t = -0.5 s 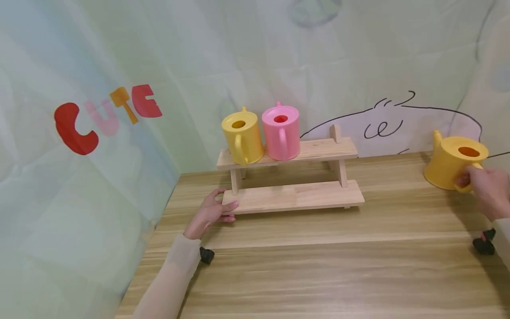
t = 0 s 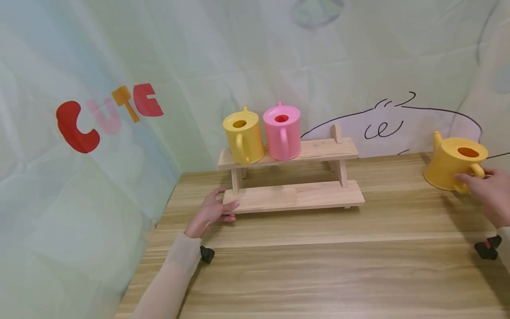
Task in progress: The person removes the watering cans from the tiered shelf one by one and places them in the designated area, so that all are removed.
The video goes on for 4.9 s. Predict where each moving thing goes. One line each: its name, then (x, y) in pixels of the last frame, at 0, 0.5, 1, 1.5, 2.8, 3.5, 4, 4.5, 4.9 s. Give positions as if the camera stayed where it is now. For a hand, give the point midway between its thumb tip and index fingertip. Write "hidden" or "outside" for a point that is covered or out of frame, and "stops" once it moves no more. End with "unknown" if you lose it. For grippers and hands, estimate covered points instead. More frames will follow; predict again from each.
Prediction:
pink watering can: (282, 132) (282, 132) (282, 132) (282, 132) (281, 131) (284, 132) (290, 131) (311, 127) (337, 125)
right hand: (460, 173) (432, 151) (354, 142) (295, 140) (265, 141) (276, 139) (291, 142) (314, 139) (342, 140)

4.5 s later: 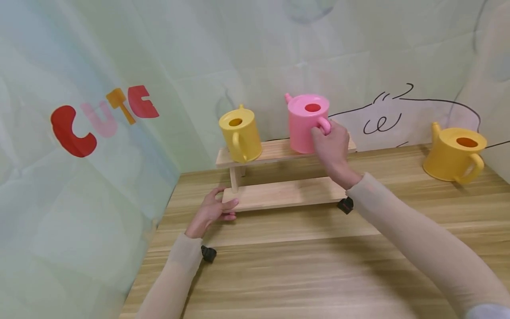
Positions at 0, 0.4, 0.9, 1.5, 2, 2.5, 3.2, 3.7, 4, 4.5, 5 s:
pink watering can: (308, 123) (334, 121) (380, 121) (408, 136) (411, 148) (413, 154) (413, 157) stops
right hand: (311, 135) (339, 136) (381, 134) (406, 147) (409, 156) (411, 161) (407, 167) (409, 168) (416, 165) (411, 147) (365, 141)

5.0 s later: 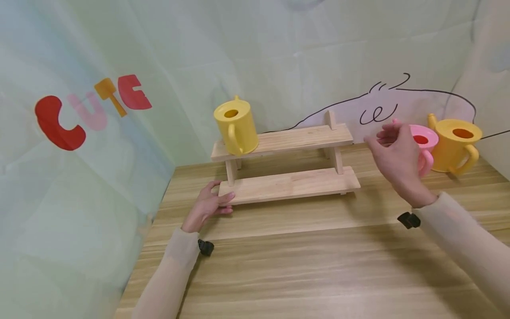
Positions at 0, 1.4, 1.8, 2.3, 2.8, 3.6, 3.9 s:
light yellow watering can: (237, 127) (237, 127) (235, 123) (236, 123) (244, 128) (280, 121) (304, 116)
right hand: (363, 132) (226, 143) (217, 145) (218, 140) (239, 134) (280, 131) (304, 129)

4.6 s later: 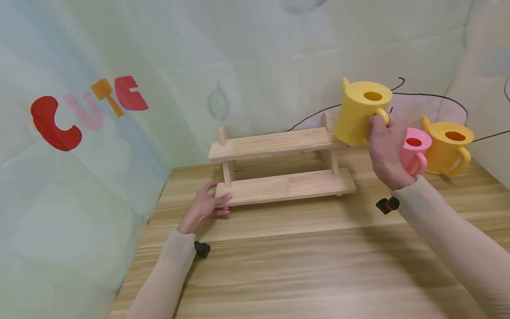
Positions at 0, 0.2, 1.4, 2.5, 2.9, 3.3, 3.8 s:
light yellow watering can: hidden (374, 115) (372, 143) (369, 154) stops

